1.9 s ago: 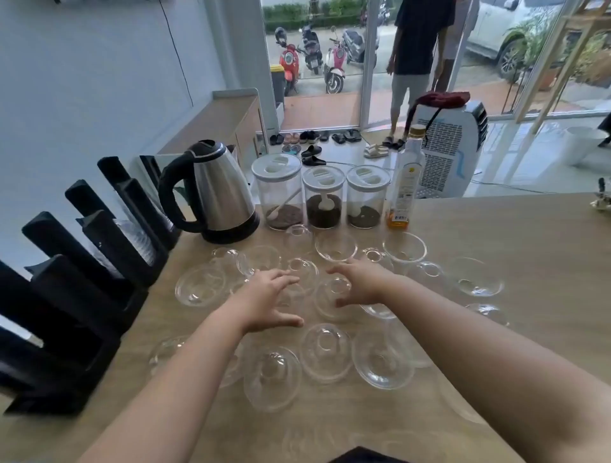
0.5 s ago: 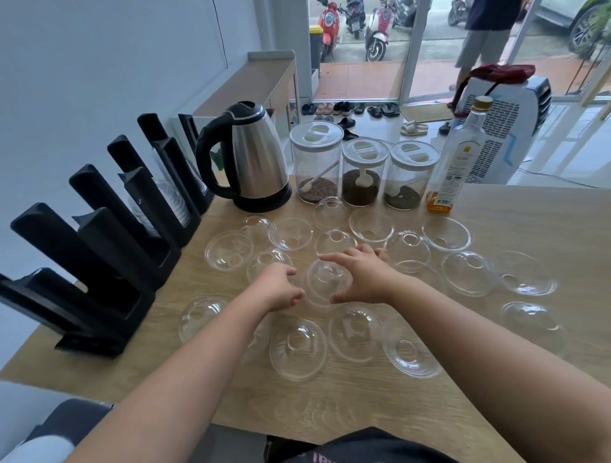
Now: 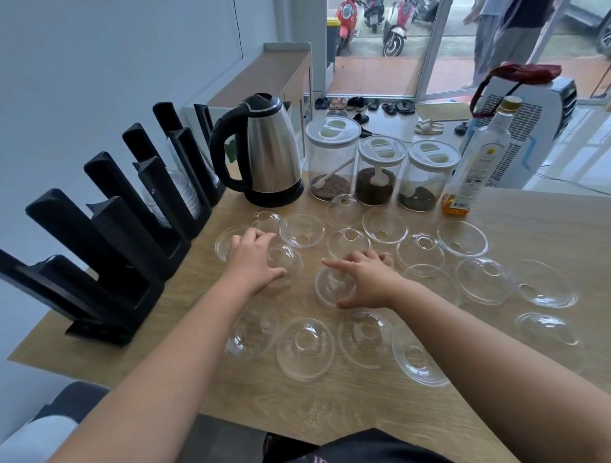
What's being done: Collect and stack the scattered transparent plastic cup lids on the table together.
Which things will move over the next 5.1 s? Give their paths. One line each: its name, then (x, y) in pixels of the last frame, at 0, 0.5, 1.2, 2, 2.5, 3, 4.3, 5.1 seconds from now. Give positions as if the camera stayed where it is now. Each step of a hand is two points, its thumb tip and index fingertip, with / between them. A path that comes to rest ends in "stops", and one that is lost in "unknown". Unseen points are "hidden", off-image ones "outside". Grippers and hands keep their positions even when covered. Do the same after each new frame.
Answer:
clear plastic dome lid: (281, 263) (287, 267) (340, 280) hidden hidden hidden hidden hidden
clear plastic dome lid: (347, 244) (348, 244) (378, 205) (337, 279) (341, 285) hidden hidden hidden
clear plastic dome lid: (305, 348) (305, 348) (305, 348) (305, 348) (309, 342) (339, 280) hidden hidden
clear plastic dome lid: (366, 338) (366, 338) (366, 338) (366, 338) (366, 338) (364, 347) (338, 288) (341, 291)
clear plastic dome lid: (251, 331) (251, 331) (251, 331) (251, 331) (251, 331) (251, 331) (251, 331) (270, 302)
left hand: (289, 268)/(272, 232) (302, 285)/(287, 243) (353, 295)/(341, 252) (328, 312)/(308, 246) (319, 368)/(321, 307) (343, 303)/(343, 249) (288, 318)/(280, 260) (295, 337)/(289, 268)
right hand: (333, 303)/(323, 255) (347, 250)/(348, 232) (372, 215)/(378, 224) (328, 287)/(346, 267) (336, 303)/(341, 260) (354, 374)/(355, 315) (334, 304)/(330, 262) (336, 308)/(334, 265)

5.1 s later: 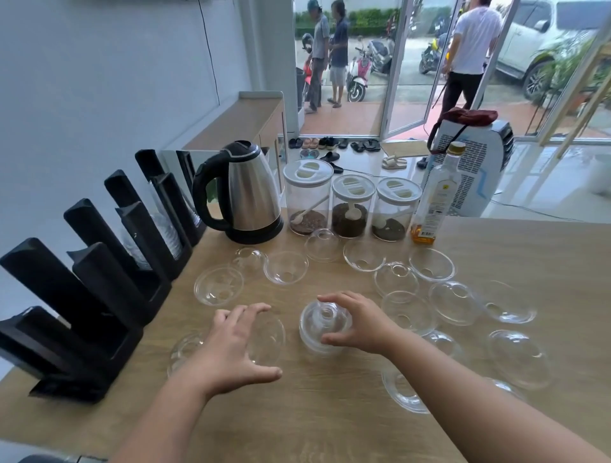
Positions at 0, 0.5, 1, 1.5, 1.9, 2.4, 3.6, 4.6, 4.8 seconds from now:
clear plastic dome lid: (258, 339) (310, 290) (327, 322) (330, 323) (330, 328) hidden hidden hidden hidden
clear plastic dome lid: (410, 385) (410, 385) (408, 387) (386, 299) (347, 299) (331, 319) (330, 320) hidden hidden
clear plastic dome lid: (189, 357) (189, 357) (189, 357) (189, 357) (189, 357) (189, 357) (236, 349) (330, 316) hidden
clear plastic dome lid: (409, 313) (409, 313) (409, 313) (409, 313) (409, 313) (409, 313) (384, 313) (338, 306) (329, 316)
left hand: (283, 373)/(274, 303) (333, 326)/(303, 257) (338, 352)/(311, 299) (339, 350)/(321, 290) (341, 348)/(319, 291) (302, 355)/(267, 293) (252, 365)/(228, 317) (350, 353)/(308, 277) (318, 366)/(272, 280)
right hand: (322, 340)/(317, 297) (356, 364)/(345, 303) (420, 414)/(364, 352) (372, 324)/(388, 272) (338, 319)/(354, 278) (323, 343)/(333, 295) (368, 334)/(378, 287) (327, 331)/(338, 279) (320, 338)/(330, 285)

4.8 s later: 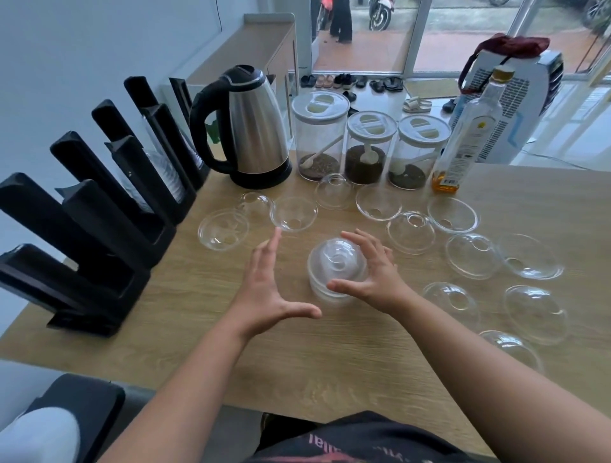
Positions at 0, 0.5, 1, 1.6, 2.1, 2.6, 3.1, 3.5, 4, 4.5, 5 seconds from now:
clear plastic dome lid: (223, 230) (223, 230) (219, 223) (238, 221) (248, 223) (250, 210) (286, 215) (325, 242) (344, 262) (352, 264) (344, 260)
clear plastic dome lid: (293, 214) (293, 214) (291, 211) (284, 208) (276, 211) (298, 190) (334, 258) (344, 269) hidden hidden hidden
left hand: (324, 314)/(278, 225) (238, 260)/(187, 229) (249, 238)/(188, 210) (264, 241)/(217, 216) (273, 242)/(234, 207) (277, 237)/(240, 194) (297, 240)/(274, 191) (338, 269)/(322, 213) (353, 293)/(342, 234) (358, 294)/(349, 233) (351, 273)/(331, 207)
right hand: (328, 286)/(340, 233) (318, 213)/(322, 173) (295, 241)/(294, 174) (285, 236)/(289, 168) (277, 235)/(276, 199) (303, 213)/(291, 172) (332, 284)/(325, 226) (337, 293)/(351, 226) (341, 305)/(357, 242) (342, 302)/(358, 249) (385, 217)/(378, 198)

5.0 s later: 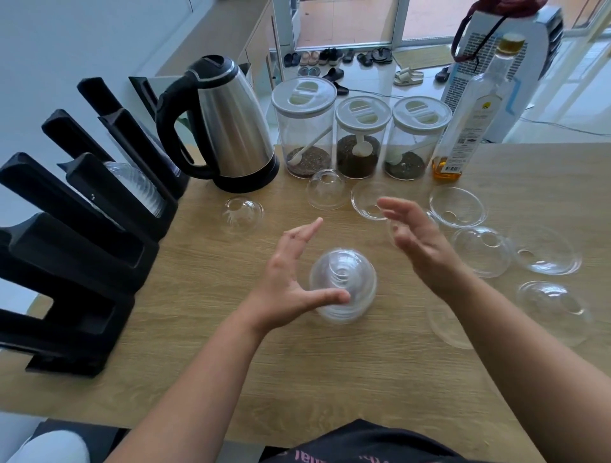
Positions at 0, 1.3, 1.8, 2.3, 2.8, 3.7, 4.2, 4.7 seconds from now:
clear plastic dome lid: (243, 216) (322, 233) (343, 278) hidden hidden hidden hidden hidden
clear plastic dome lid: (327, 189) (399, 172) (383, 213) (341, 275) (343, 277) (343, 277) (343, 277) hidden
clear plastic dome lid: (373, 200) (373, 200) (373, 200) (373, 200) (373, 200) (343, 220) (324, 228) (300, 223)
clear plastic dome lid: (413, 225) (413, 225) (413, 225) (413, 225) (413, 225) (398, 248) (399, 231) (341, 265)
left hand: (351, 297)/(323, 218) (338, 261)/(301, 210) (364, 303)/(335, 247) (325, 291)/(288, 222) (318, 227)/(315, 207) (326, 219)/(311, 207) (338, 248)/(321, 204) (314, 238)/(286, 203)
right hand: (385, 232)/(375, 203) (410, 165)/(393, 173) (385, 236)/(398, 189) (335, 305)/(328, 239) (380, 237)/(380, 202) (382, 267)/(403, 241) (387, 240)/(415, 202) (326, 298)/(353, 213)

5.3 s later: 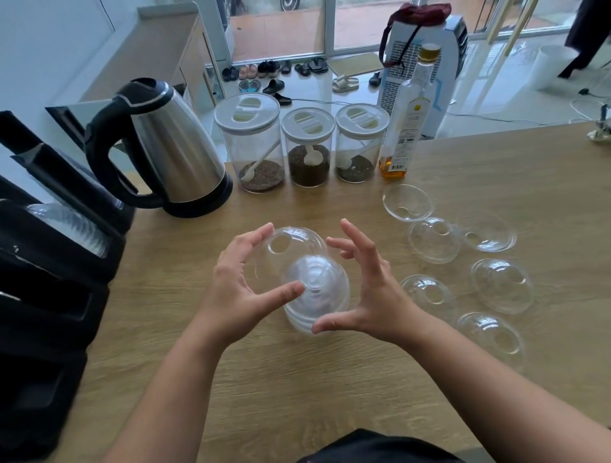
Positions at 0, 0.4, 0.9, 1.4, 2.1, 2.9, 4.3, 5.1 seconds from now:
clear plastic dome lid: (290, 258) (315, 286) (317, 287) (311, 278) (311, 278) (311, 278) hidden hidden
clear plastic dome lid: (434, 240) (434, 240) (434, 240) (443, 242) (419, 250) (400, 228) hidden hidden
clear plastic dome lid: (489, 233) (489, 233) (489, 233) (489, 233) (489, 212) (489, 231) (316, 283) (314, 282)
left hand: (304, 291)/(276, 226) (329, 318)/(304, 248) (332, 321)/(299, 246) (462, 249)/(448, 212) (442, 262)/(426, 243) (437, 252)/(400, 198) (353, 333)/(268, 257) (447, 312)/(435, 270)
right hand: (312, 328)/(340, 219) (385, 259)/(384, 221) (412, 253)/(400, 228) (469, 259)/(460, 206) (466, 225)/(480, 194) (474, 246)/(495, 209) (319, 320)/(309, 246) (470, 254)/(475, 223)

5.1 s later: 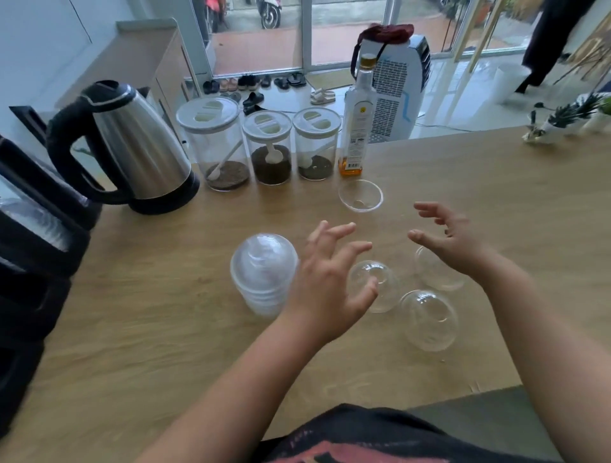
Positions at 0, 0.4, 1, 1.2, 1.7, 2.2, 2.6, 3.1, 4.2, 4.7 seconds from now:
clear plastic dome lid: (373, 285) (376, 286) (298, 231) (262, 250) (264, 263) hidden hidden hidden hidden hidden
clear plastic dome lid: (440, 267) (440, 262) (376, 204) (336, 199) (291, 210) (262, 262) stops
clear plastic dome lid: (361, 196) (361, 196) (361, 196) (361, 196) (361, 196) (361, 196) (361, 196) (361, 196) (365, 255) (373, 245)
clear plastic dome lid: (428, 320) (428, 320) (428, 320) (428, 320) (428, 320) (428, 320) (428, 320) (428, 320) (413, 301) (417, 299)
left hand: (374, 278)/(367, 244) (386, 300)/(375, 256) (312, 256)/(287, 201) (277, 264)/(251, 217) (284, 279)/(246, 227) (269, 311)/(210, 233) (232, 234)/(222, 205) (379, 231)/(380, 215) (376, 249)/(353, 237) (395, 259)/(354, 217)
right hand: (406, 235)/(411, 208) (424, 282)/(434, 249) (362, 222)/(376, 178) (325, 219)/(335, 168) (288, 244)/(290, 179) (255, 288)/(243, 230) (284, 264)/(287, 189) (416, 321)/(411, 270) (409, 320)/(406, 268) (413, 316)/(412, 264)

